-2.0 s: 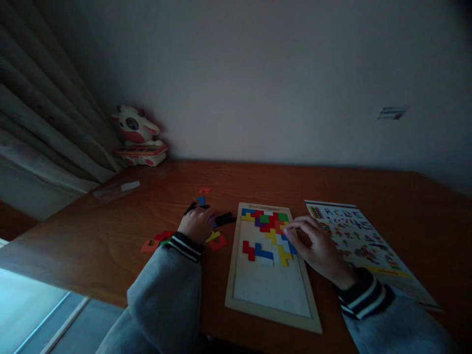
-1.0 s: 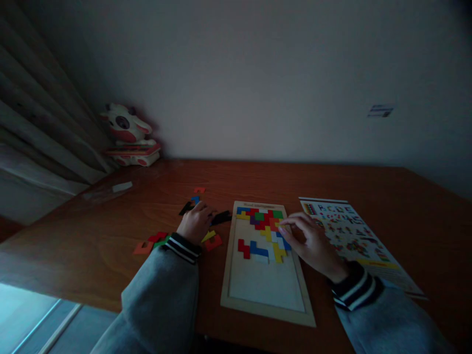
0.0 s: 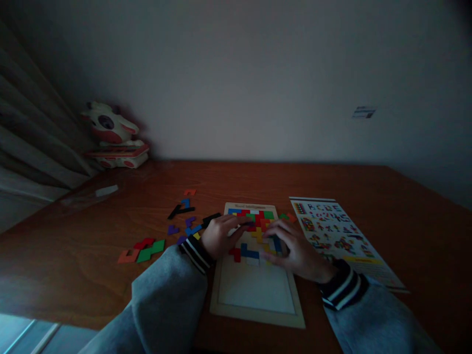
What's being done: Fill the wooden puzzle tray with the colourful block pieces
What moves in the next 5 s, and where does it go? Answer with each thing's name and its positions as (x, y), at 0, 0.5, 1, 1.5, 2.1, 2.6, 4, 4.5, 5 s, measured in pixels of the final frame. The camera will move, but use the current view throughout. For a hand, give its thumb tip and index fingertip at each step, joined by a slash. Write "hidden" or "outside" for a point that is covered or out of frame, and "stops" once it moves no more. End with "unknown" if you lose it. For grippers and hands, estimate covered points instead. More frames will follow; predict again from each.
purple puzzle block: (247, 225) (248, 230) (249, 234) (253, 234) (257, 235) (255, 243) stops
left hand: (249, 228)/(253, 222) (249, 232)/(251, 231) (251, 236)/(252, 234) (252, 236)/(253, 234) (253, 237)/(258, 233) (250, 243)/(258, 246) (242, 256)/(264, 251) stops
right hand: (264, 253)/(264, 239) (271, 257)/(268, 238) (267, 267)/(266, 239) (267, 250)/(266, 238) (268, 243)/(264, 235) (270, 240)/(265, 235) (263, 261)/(259, 235) (263, 251)/(260, 234) (262, 257)/(259, 235)

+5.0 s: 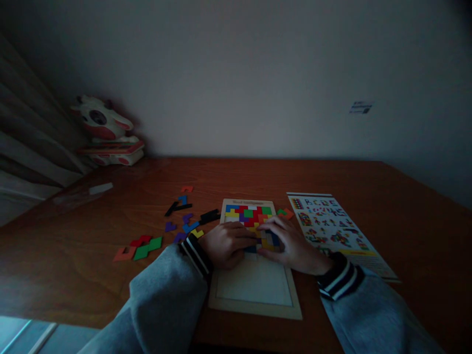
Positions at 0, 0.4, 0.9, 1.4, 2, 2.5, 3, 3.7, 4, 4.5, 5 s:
left hand: (243, 249)/(261, 246) (237, 254)/(255, 254) (236, 262)/(257, 262) (237, 263)/(259, 262) (236, 264)/(258, 262) (236, 263)/(256, 262) (237, 261)/(255, 263) (237, 261)/(254, 263) (238, 262)/(254, 263) (238, 262)/(255, 262) (236, 268)/(254, 263)

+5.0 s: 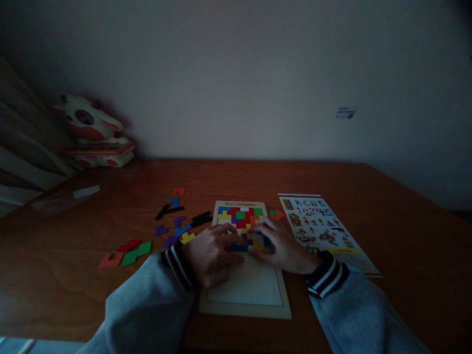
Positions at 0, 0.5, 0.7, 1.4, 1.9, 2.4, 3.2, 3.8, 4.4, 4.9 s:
left hand: (227, 270)/(245, 265) (227, 272)/(249, 260) (231, 271)/(250, 259) (228, 264)/(227, 247) (226, 255)/(226, 246) (225, 255)/(227, 245) (229, 251)/(230, 242) stops

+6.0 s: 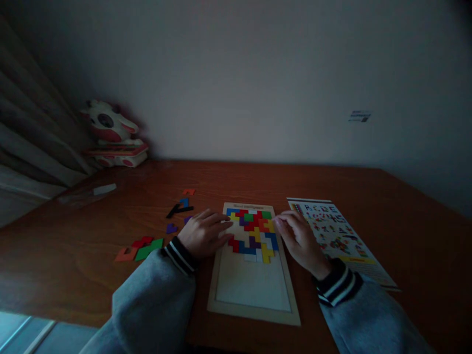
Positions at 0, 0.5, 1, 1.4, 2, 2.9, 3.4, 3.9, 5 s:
left hand: (229, 234)/(233, 226) (190, 218)/(196, 211) (189, 239)/(191, 214) (190, 235)/(198, 233) (192, 231)/(200, 227) (196, 235)/(200, 229) (197, 229)/(196, 223) (201, 235)/(203, 226) (194, 237)/(197, 219)
right hand: (278, 222)/(273, 223) (280, 219)/(278, 214) (268, 208)/(270, 202) (271, 212)/(274, 205) (270, 212)/(272, 205) (269, 212)/(270, 206) stops

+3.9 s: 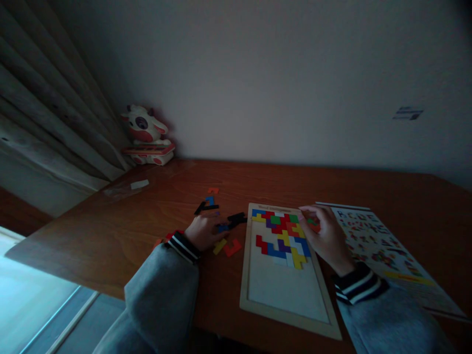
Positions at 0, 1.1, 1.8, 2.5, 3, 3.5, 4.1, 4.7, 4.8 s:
blue L-shaped puzzle block: (223, 227) (218, 225) (248, 233) (253, 243) (256, 248) stops
left hand: (228, 232)/(229, 224) (221, 233)/(224, 217) (250, 234)/(257, 230) (256, 249)/(256, 242) (257, 252)/(259, 249) (257, 254)/(260, 248) (259, 254)/(265, 247) stops
right hand: (301, 216)/(301, 210) (300, 216)/(300, 211) (300, 217)/(298, 211) (299, 217)/(298, 211) (299, 217)/(298, 211) (299, 218)/(297, 212) (298, 218)/(295, 213) (282, 273)/(278, 241) (281, 272)/(278, 242)

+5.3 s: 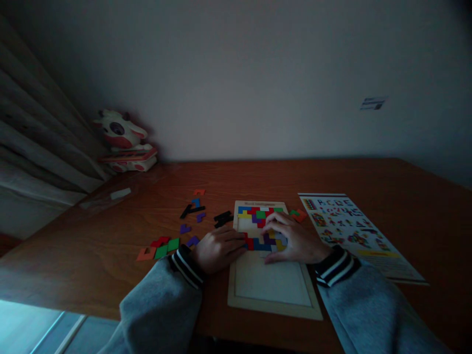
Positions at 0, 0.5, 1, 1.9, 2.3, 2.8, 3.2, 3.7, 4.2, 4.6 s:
blue T-shaped puzzle block: (196, 203) (196, 203) (196, 203) (195, 204) (195, 205) (193, 204) (233, 224) (254, 232) (255, 224) (253, 234)
left hand: (246, 249)/(250, 245) (243, 245)/(247, 241) (233, 213)/(229, 220) (197, 207)/(201, 206) (192, 207)/(197, 207) (194, 205)/(196, 200) (233, 221)/(239, 221) (247, 237)/(255, 241) (250, 250)/(255, 245) (250, 252)/(254, 249)
right hand: (266, 264)/(262, 236) (267, 228)/(266, 223) (274, 216)/(272, 213) (273, 218)/(272, 212) (274, 218)/(272, 213) (274, 218)/(273, 214) (271, 219)/(269, 214) (258, 236)/(251, 231) (261, 227)/(260, 226) (258, 232)/(258, 230)

